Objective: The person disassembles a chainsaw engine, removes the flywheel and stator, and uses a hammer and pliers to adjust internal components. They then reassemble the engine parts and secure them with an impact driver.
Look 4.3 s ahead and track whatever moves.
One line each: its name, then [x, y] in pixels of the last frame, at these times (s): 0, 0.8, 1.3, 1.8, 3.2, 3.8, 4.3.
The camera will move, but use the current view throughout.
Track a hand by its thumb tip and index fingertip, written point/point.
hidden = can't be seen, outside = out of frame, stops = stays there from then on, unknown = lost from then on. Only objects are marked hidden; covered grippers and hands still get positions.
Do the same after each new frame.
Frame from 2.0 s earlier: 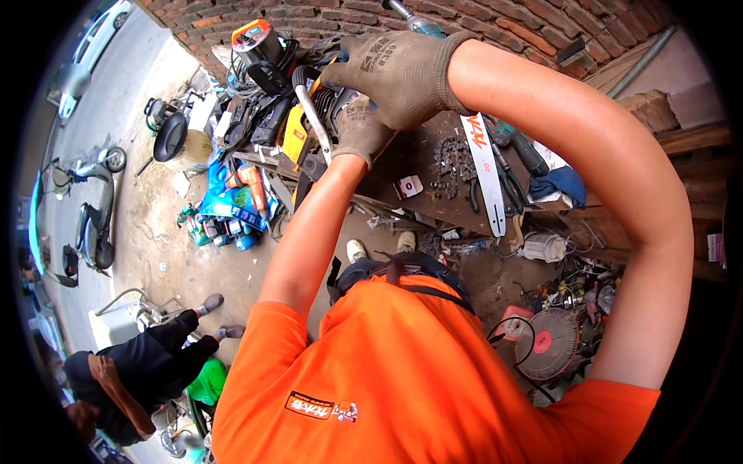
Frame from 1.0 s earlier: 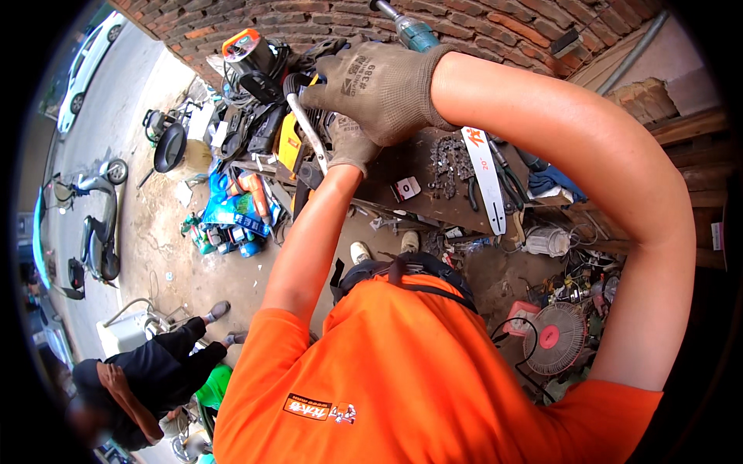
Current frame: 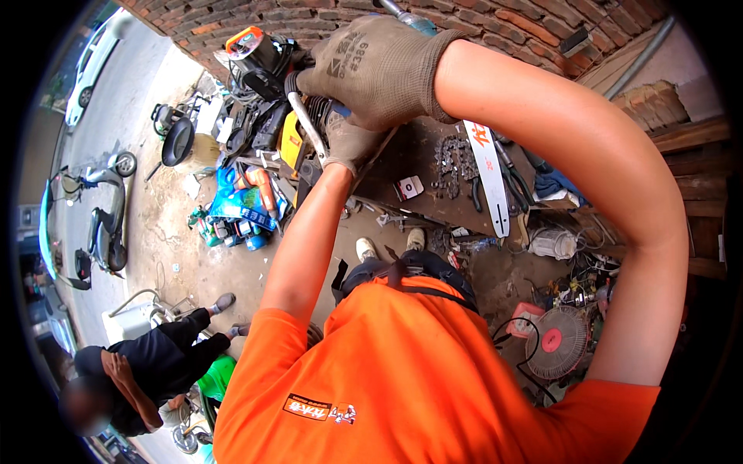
left hand: [394, 117]/[376, 104] [421, 167]/[414, 161] [441, 181]/[433, 157] [436, 188]/[431, 161] [360, 135]/[352, 90] [356, 131]/[341, 85] [357, 131]/[344, 87]
right hand: [349, 103]/[325, 83] [543, 176]/[532, 168] [518, 199]/[532, 184] [516, 200]/[535, 185] [507, 196]/[520, 179] [514, 193]/[524, 181] [520, 196]/[529, 177]

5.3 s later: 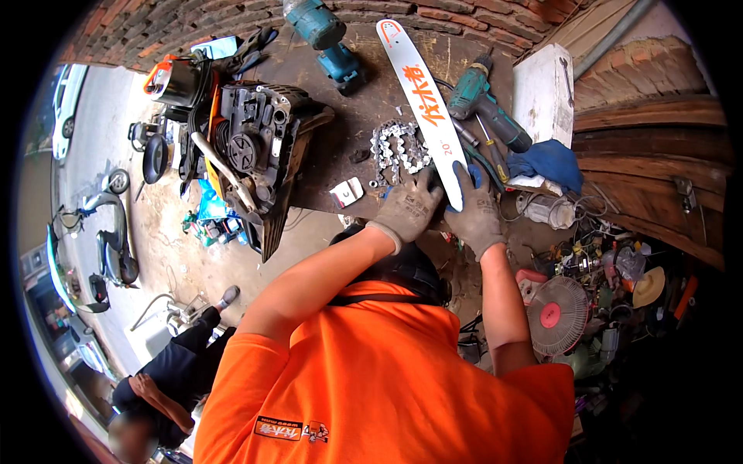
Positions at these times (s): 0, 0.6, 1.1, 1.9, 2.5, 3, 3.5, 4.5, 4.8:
needle-nose pliers with dark green handles: [432, 180] [407, 190] [441, 196] [316, 109] [335, 100] [337, 100] [347, 86] [176, 370] [189, 388]
small dark coil spring: hidden hidden hidden hidden hidden hidden hidden [182, 405] [194, 421]
left hand: [429, 205]/[437, 193] [380, 211]/[394, 198] [409, 250]/[417, 239] [306, 139]/[261, 103] [307, 135]/[265, 102] [298, 129]/[263, 96] [298, 122]/[286, 99] [185, 398]/[181, 414] [199, 417]/[196, 431]
right hand: [451, 208]/[459, 163] [448, 203]/[457, 165] [441, 199]/[421, 198] [355, 121]/[361, 107] [363, 101]/[366, 96] [366, 103]/[369, 97] [378, 103]/[381, 102] [186, 361]/[191, 364] [199, 382]/[204, 385]

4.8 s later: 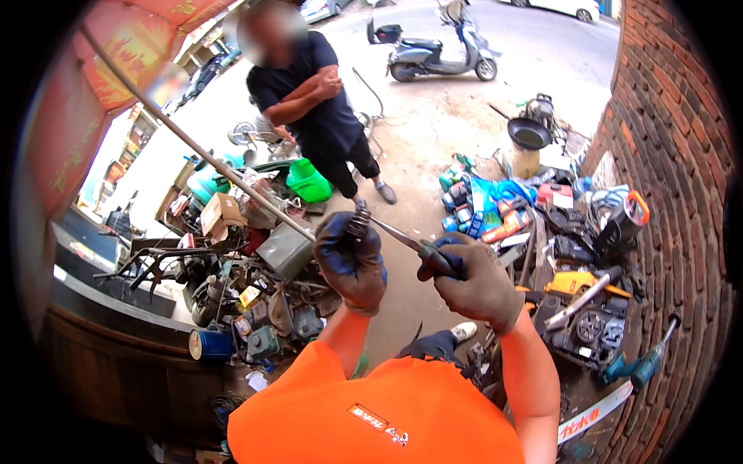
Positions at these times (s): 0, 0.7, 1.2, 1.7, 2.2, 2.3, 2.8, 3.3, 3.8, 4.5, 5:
needle-nose pliers with dark green handles: [423, 248] [417, 228] [434, 223] [516, 297] [555, 358] [556, 364] [554, 381] [553, 375] [555, 377] [561, 394] [571, 400]
small dark coil spring: [360, 222] [347, 212] [365, 215] [477, 258] [541, 314] [544, 320] [562, 336] [573, 332] [575, 336] [589, 329] [577, 357]
left hand: [367, 233]/[344, 218] [353, 222]/[332, 211] [377, 227]/[355, 205] [467, 268]/[471, 238] [527, 326]/[548, 299] [530, 331]/[551, 310] [550, 344]/[573, 327] [565, 325]/[588, 319] [566, 328]/[590, 329] [583, 342]/[594, 333] [563, 369]/[589, 353]
right hand: [443, 280]/[430, 276] [448, 253]/[437, 238] [460, 257]/[445, 249] [526, 330]/[522, 308] [554, 385]/[554, 375] [554, 389]/[552, 384] [546, 402]/[540, 398] [540, 391]/[554, 380] [545, 388]/[559, 381] [540, 415]/[539, 405] [561, 424]/[568, 413]

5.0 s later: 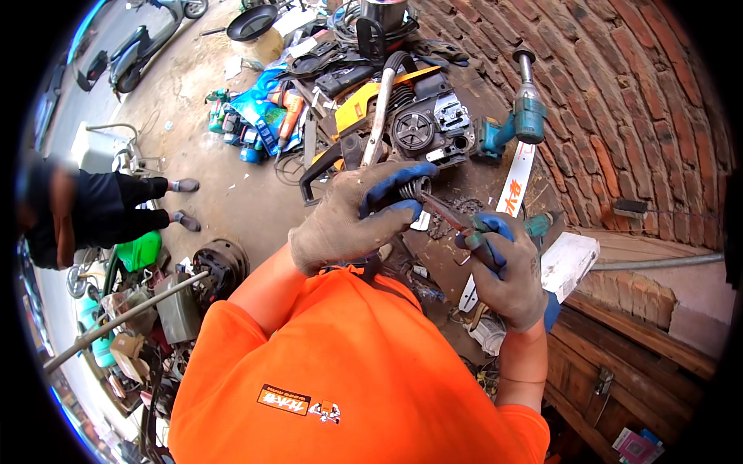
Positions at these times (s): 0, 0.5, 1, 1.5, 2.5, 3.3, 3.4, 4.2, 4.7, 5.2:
needle-nose pliers with dark green handles: [462, 225] [466, 236] [474, 233] [473, 243] [473, 239] [473, 255] [475, 252] [481, 245] [511, 218] [501, 218]
small dark coil spring: [416, 187] [406, 204] [403, 222] [403, 230] [411, 230] [411, 248] [412, 245] [420, 236] [424, 237] [454, 234]
left hand: [408, 214]/[428, 169] [407, 228]/[427, 185] [413, 254]/[430, 221] [412, 268]/[411, 240] [426, 265]/[432, 225] [424, 279]/[416, 237] [419, 277]/[418, 239] [430, 269]/[439, 242] [430, 268]/[427, 243] [432, 249]/[452, 222]
right hand: [478, 256]/[472, 241] [474, 263]/[469, 248] [498, 253]/[503, 229] [512, 256]/[509, 240] [508, 262]/[505, 234] [509, 274]/[509, 250] [514, 271]/[512, 247] [517, 262]/[514, 242] [484, 268]/[479, 234] [457, 249]/[452, 219]

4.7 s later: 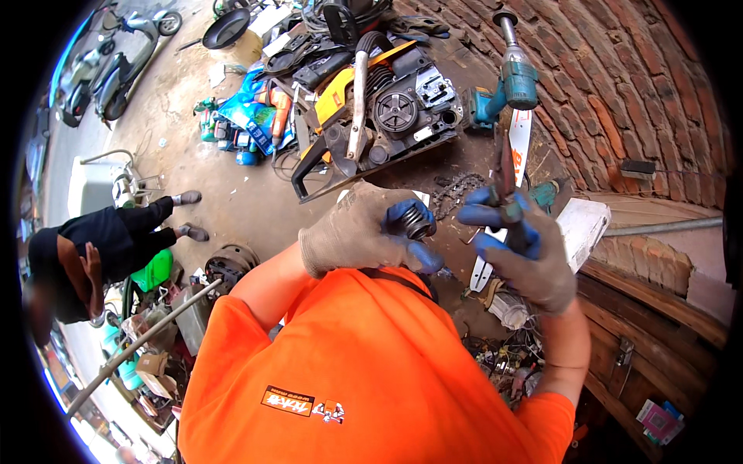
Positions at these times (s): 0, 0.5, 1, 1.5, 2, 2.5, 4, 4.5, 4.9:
needle-nose pliers with dark green handles: [507, 195] [495, 196] [452, 189] [428, 224] [313, 274] [258, 327] [312, 337] [317, 324] [303, 316]
small dark coil spring: [416, 224] [445, 218] [423, 221] [359, 242] [265, 308] [217, 352] [264, 356] [271, 340] [260, 336]
left hand: [425, 257]/[420, 230] [421, 239]/[444, 205] [414, 245]/[425, 194] [370, 261]/[359, 213] [280, 321]/[259, 279] [220, 359]/[207, 332] [276, 366]/[261, 342] [285, 350]/[269, 330] [273, 351]/[268, 322]
right hand: [482, 252]/[474, 215] [449, 235]/[441, 202] [428, 235]/[427, 218] [424, 254]/[416, 242] [341, 299]/[332, 284] [279, 344]/[269, 332] [346, 351]/[326, 342] [351, 340]/[332, 328] [331, 335]/[318, 321]

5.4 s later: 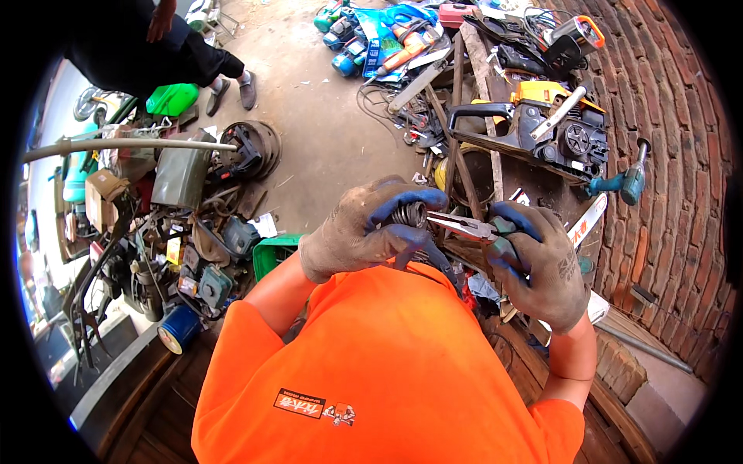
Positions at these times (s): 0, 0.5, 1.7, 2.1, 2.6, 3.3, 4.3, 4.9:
needle-nose pliers with dark green handles: [483, 232] [475, 249] [477, 252] [475, 243] [470, 225] [469, 239] [469, 244] [474, 243]
left hand: [429, 246]/[434, 199] [426, 249]/[442, 196] [419, 242]/[437, 194] [424, 240]/[436, 209] [424, 226]/[439, 187] [407, 235]/[417, 193] [414, 247]/[419, 213] [420, 235]/[424, 204]
right hand: [501, 266]/[505, 243] [481, 286]/[475, 260] [483, 286]/[498, 280] [487, 271]/[500, 253] [481, 258]/[474, 242] [482, 279]/[476, 260] [490, 271]/[502, 256] [490, 269]/[503, 255]

